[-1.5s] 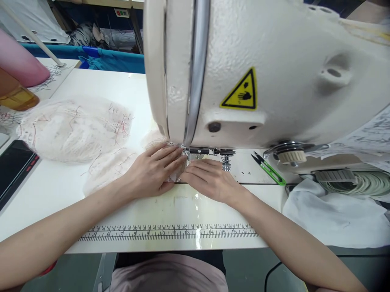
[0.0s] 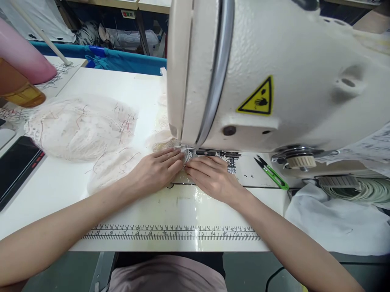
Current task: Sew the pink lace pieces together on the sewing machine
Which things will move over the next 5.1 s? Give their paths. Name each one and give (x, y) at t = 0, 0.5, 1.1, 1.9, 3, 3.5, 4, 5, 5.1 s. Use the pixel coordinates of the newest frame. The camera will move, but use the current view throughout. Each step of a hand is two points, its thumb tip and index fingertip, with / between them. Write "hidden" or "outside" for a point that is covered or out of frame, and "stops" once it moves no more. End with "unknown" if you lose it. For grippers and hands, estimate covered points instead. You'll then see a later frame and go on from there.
pink lace piece: (168, 144) (165, 142) (164, 139) (163, 137) (161, 135) (161, 134) (162, 135) (164, 141) (164, 141)
pink lace piece: (113, 168) (113, 168) (113, 168) (113, 168) (113, 168) (113, 168) (113, 168) (122, 176) (111, 176)
left hand: (179, 167)/(182, 164) (180, 167)/(186, 159) (182, 169)/(190, 157) (181, 165)/(186, 152) (181, 165)/(187, 151) (181, 166)/(187, 152) (181, 166)/(186, 151) (112, 178)/(115, 179) (90, 168)/(93, 168)
right hand: (194, 172)/(186, 171) (196, 171)/(189, 168) (197, 167)/(191, 162) (193, 167)/(190, 157) (193, 169)/(189, 157) (193, 169)/(189, 155) (196, 165)/(192, 155) (200, 163)/(198, 163) (200, 163)/(198, 162)

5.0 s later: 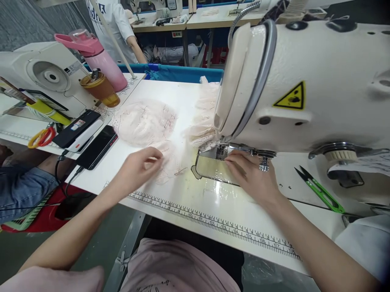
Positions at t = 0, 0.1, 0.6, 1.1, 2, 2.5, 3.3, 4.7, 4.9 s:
pink lace piece: (163, 161) (156, 159) (141, 165) (207, 184) (203, 184) (203, 183) (207, 180) (206, 176) (206, 176)
left hand: (160, 158)/(160, 160) (148, 148)/(148, 149) (158, 140)/(154, 138) (221, 173)/(222, 166) (214, 155)/(212, 152) (216, 155)/(212, 160) (219, 174)/(226, 161) (219, 170)/(223, 154) (220, 170)/(223, 154)
right hand: (230, 161)/(228, 161) (231, 161)/(228, 160) (231, 159)/(228, 156) (245, 159)/(232, 157) (229, 159)/(228, 162) (227, 158)/(227, 164) (238, 164)/(223, 155) (232, 161)/(223, 149) (235, 160)/(225, 151)

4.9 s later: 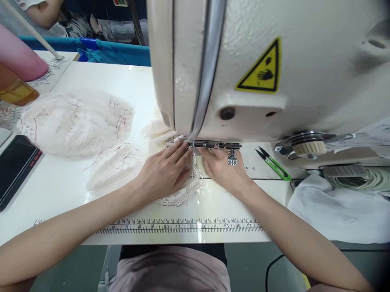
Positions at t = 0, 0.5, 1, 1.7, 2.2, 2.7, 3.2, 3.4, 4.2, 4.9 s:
pink lace piece: (178, 177) (174, 168) (178, 167) (177, 160) (177, 158) (178, 157) (170, 151) stops
left hand: (190, 168)/(191, 150) (168, 208)/(174, 205) (183, 191)/(183, 174) (185, 175)/(190, 174) (182, 172)/(191, 171) (183, 171)/(192, 168) (179, 167)/(181, 166) (178, 165)/(182, 163) (182, 167)/(189, 153) (184, 165)/(191, 151)
right hand: (204, 154)/(193, 145) (207, 163)/(197, 172) (198, 173)/(198, 176) (195, 175)/(192, 174) (197, 170)/(193, 170) (198, 168)/(193, 167) (190, 169)/(184, 169) (191, 168)/(185, 168) (196, 162)/(190, 161) (198, 155)/(193, 154)

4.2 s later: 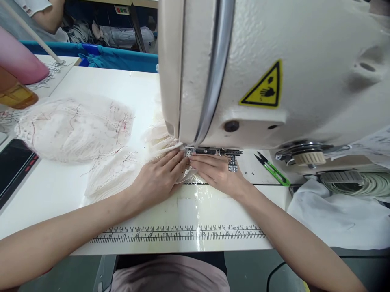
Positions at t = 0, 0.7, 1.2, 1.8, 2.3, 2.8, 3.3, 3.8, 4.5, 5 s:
pink lace piece: (169, 154) (171, 152) (171, 153) (169, 149) (170, 148) (171, 147) (170, 146) (167, 143) stops
left hand: (182, 172)/(189, 158) (185, 170)/(191, 156) (178, 171)/(190, 161) (179, 169)/(187, 158) (181, 171)/(188, 157) (183, 169)/(190, 156) (179, 168)/(187, 159) (175, 164)/(181, 155) (179, 164)/(184, 154) (177, 161)/(180, 156)
right hand: (196, 167)/(190, 166) (198, 161)/(193, 159) (198, 165)/(187, 162) (195, 166)/(187, 169) (199, 165)/(191, 167) (199, 161)/(194, 159) (201, 163)/(190, 163) (192, 165)/(186, 166) (191, 162)/(189, 162) (202, 165)/(188, 162)

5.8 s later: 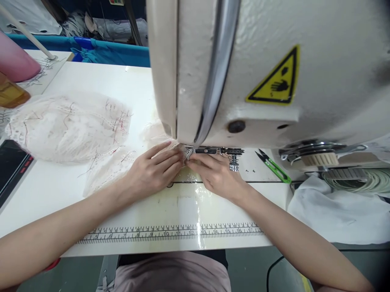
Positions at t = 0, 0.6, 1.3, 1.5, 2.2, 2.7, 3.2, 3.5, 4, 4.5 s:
pink lace piece: (163, 141) (162, 140) (164, 141) (165, 141) (164, 139) (164, 139) (162, 135) stops
left hand: (180, 166)/(186, 162) (180, 167)/(189, 158) (182, 167)/(189, 157) (182, 167)/(190, 158) (182, 166)/(190, 156) (182, 168)/(190, 154) (180, 164)/(186, 154) stops
right hand: (204, 165)/(188, 166) (203, 167)/(188, 167) (205, 163)/(193, 164) (205, 163)/(193, 163) (207, 159)/(194, 157) (203, 160)/(190, 157) (203, 162)/(191, 155) stops

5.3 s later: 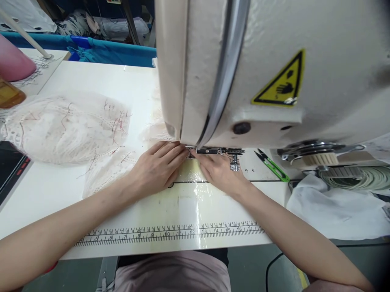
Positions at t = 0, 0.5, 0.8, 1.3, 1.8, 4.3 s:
pink lace piece: (108, 169) (108, 169) (108, 169) (108, 169) (108, 169) (176, 183)

